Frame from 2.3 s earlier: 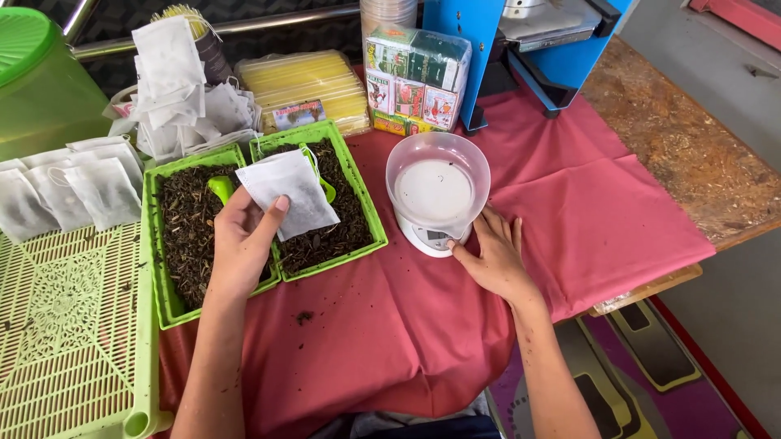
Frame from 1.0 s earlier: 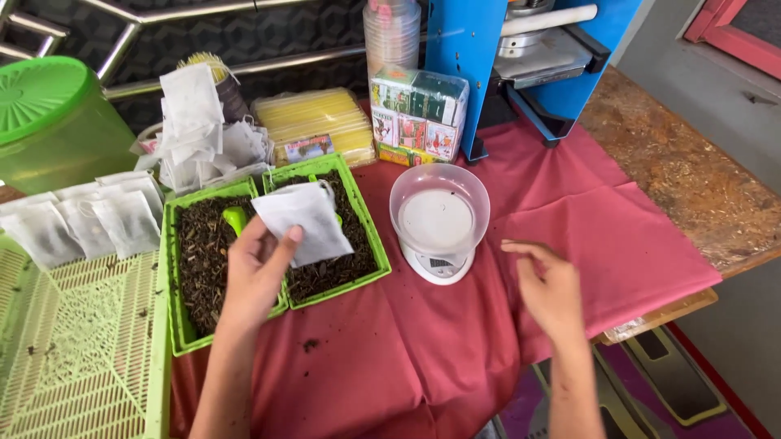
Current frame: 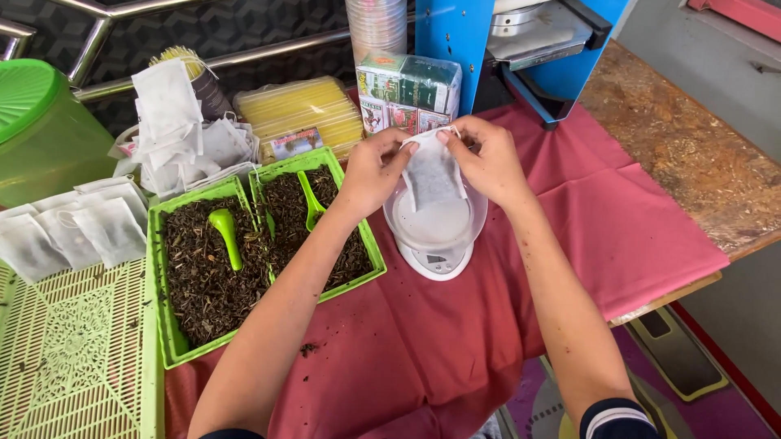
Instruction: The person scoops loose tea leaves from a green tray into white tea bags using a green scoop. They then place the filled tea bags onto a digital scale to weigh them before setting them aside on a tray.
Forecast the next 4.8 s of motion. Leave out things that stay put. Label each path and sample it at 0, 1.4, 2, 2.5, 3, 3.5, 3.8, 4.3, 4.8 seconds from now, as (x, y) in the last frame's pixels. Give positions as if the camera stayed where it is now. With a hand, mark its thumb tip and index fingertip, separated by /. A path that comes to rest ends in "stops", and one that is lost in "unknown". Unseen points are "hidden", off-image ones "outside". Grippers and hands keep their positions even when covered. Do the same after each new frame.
filled white tea bag: (433, 169) (421, 173) (421, 173) (425, 172) (394, 159) (243, 180) (244, 204) (247, 215) (224, 209)
left hand: (415, 143)/(421, 144) (334, 150)/(350, 136) (357, 161)/(369, 150) (406, 151)/(402, 147) (363, 130)/(368, 123) (238, 226)/(235, 217) (251, 233)/(249, 221) (258, 238)/(257, 224) (239, 237)/(238, 223)
right hand: (444, 133)/(441, 135) (517, 143)/(504, 156) (516, 142)/(502, 155) (521, 143)/(507, 155) (446, 172)/(499, 119) (262, 205)/(269, 184) (275, 217)/(275, 209) (274, 221)/(283, 235) (274, 226)/(268, 223)

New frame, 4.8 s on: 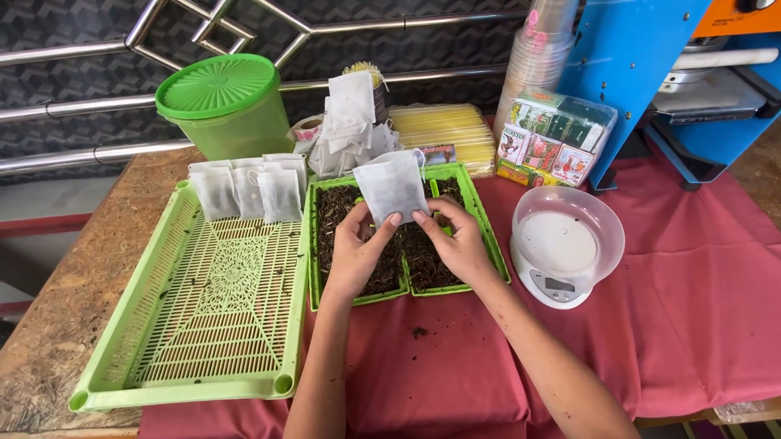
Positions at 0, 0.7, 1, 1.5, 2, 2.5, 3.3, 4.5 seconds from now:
filled white tea bag: (392, 189) (410, 209) (410, 194) (408, 188) (353, 211) (237, 208) stops
white tea bag: (351, 95) (351, 95) (351, 95) (351, 95) (351, 95) (351, 95) (351, 95) (359, 56)
left hand: (397, 214)/(392, 204) (406, 217)/(403, 217) (414, 219)/(409, 213) (404, 215)/(402, 212) (329, 239)/(319, 227) (225, 224)/(219, 217) (318, 177)/(298, 157) (359, 80)/(360, 80)
right hand: (419, 213)/(414, 210) (420, 212)/(416, 207) (419, 207)/(417, 202) (423, 205)/(420, 206) (386, 206)/(386, 202) (252, 196)/(260, 196) (384, 256)/(379, 254) (423, 240)/(418, 234)

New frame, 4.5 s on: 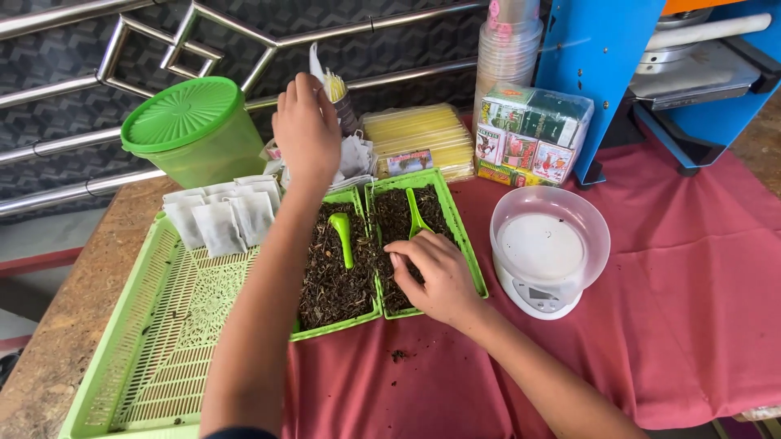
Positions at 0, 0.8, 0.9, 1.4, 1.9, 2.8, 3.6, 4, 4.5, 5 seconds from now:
white tea bag: (316, 69) (413, 235) (428, 233) (405, 229) (405, 227) (396, 227) (404, 210) (398, 237) (398, 226) (402, 224)
left hand: (317, 95)/(318, 94) (394, 237)/(380, 211) (417, 253)/(406, 234) (408, 245)/(398, 228) (383, 244)/(388, 234) (393, 250)/(384, 234) (387, 244)/(397, 228) (407, 252)/(398, 207) (415, 252)/(407, 215) (412, 252)/(420, 234)
right hand: (395, 256)/(388, 251) (431, 221)/(431, 223) (434, 224)/(443, 234) (416, 241)/(401, 238) (412, 242)/(401, 239) (420, 247)/(408, 259) (424, 240)/(414, 224) (419, 239)/(406, 238) (422, 244)/(419, 228) (432, 235)/(425, 225)

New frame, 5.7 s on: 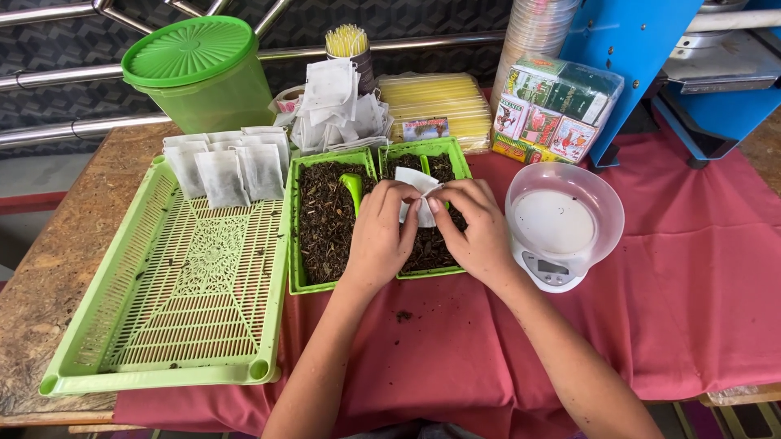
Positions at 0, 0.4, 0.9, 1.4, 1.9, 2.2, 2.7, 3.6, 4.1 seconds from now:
white tea bag: (417, 195) (415, 199) (417, 207) (375, 180) (369, 174) (349, 171) (352, 187) (355, 191) (363, 191)
green plastic scoop: (426, 167) (426, 167) (426, 167) (423, 194) (424, 199) (406, 200) (393, 216) (413, 182) (416, 187)
left hand: (414, 204)/(417, 197) (395, 194)/(397, 190) (412, 198)/(422, 189) (354, 179)/(362, 174) (350, 177)/(354, 168) (329, 174)/(333, 173) (329, 184)/(332, 182) (327, 187)/(335, 184) (337, 187)/(344, 185)
right hand: (435, 199)/(430, 200) (430, 207)/(430, 203) (425, 213)/(428, 196) (422, 172)/(421, 160) (419, 176)/(438, 175) (417, 170)/(433, 145) (432, 195)/(427, 189) (437, 199)/(435, 193) (434, 182)/(434, 183)

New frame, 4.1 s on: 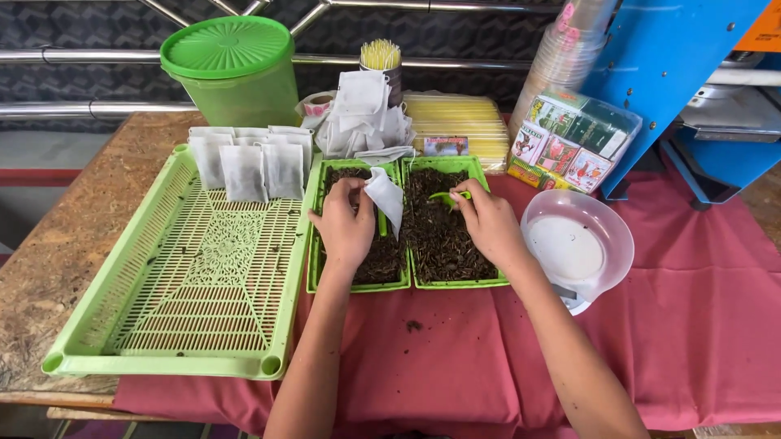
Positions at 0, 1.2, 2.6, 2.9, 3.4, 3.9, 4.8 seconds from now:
white tea bag: (386, 198) (410, 210) (421, 221) (423, 221) (423, 218) (425, 217) (404, 200)
green plastic scoop: (449, 198) (460, 207) (457, 206) (455, 205) (449, 204) (445, 207) (465, 183)
left hand: (362, 190)/(367, 190) (403, 201)/(410, 197) (418, 208)/(420, 205) (421, 208)/(424, 205) (421, 208)/(423, 206) (421, 205)/(423, 202) (387, 192)/(391, 186)
right hand: (456, 195)/(455, 196) (482, 185)/(479, 183) (473, 187)/(466, 188) (465, 188)/(455, 193) (460, 197)/(448, 195) (441, 204)/(433, 213) (488, 186)/(483, 178)

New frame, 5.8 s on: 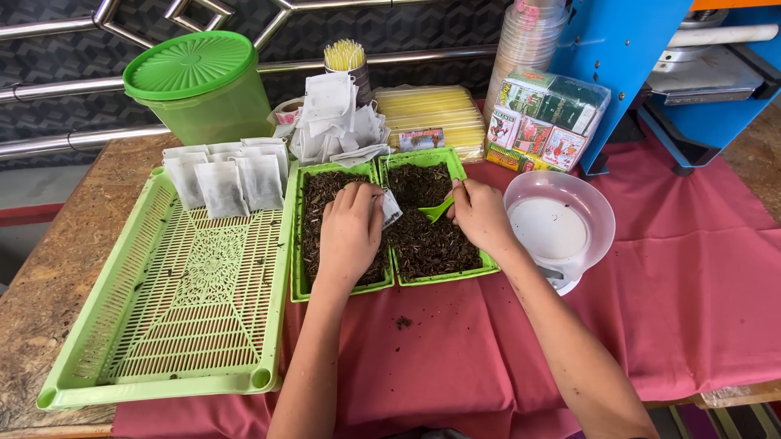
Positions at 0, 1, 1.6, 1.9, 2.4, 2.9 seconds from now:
green plastic scoop: (439, 209) (429, 199) (405, 200) (405, 191) (436, 179) (432, 208)
left hand: (379, 200)/(379, 198) (383, 204)/(385, 201) (368, 199)/(371, 193) (359, 199)/(362, 194) (369, 201)/(372, 196) (375, 202)/(375, 198)
right hand: (456, 183)/(447, 203) (457, 175)/(439, 190) (420, 194)/(405, 193) (435, 189)/(420, 184) (464, 175)/(455, 172) (455, 184)/(443, 197)

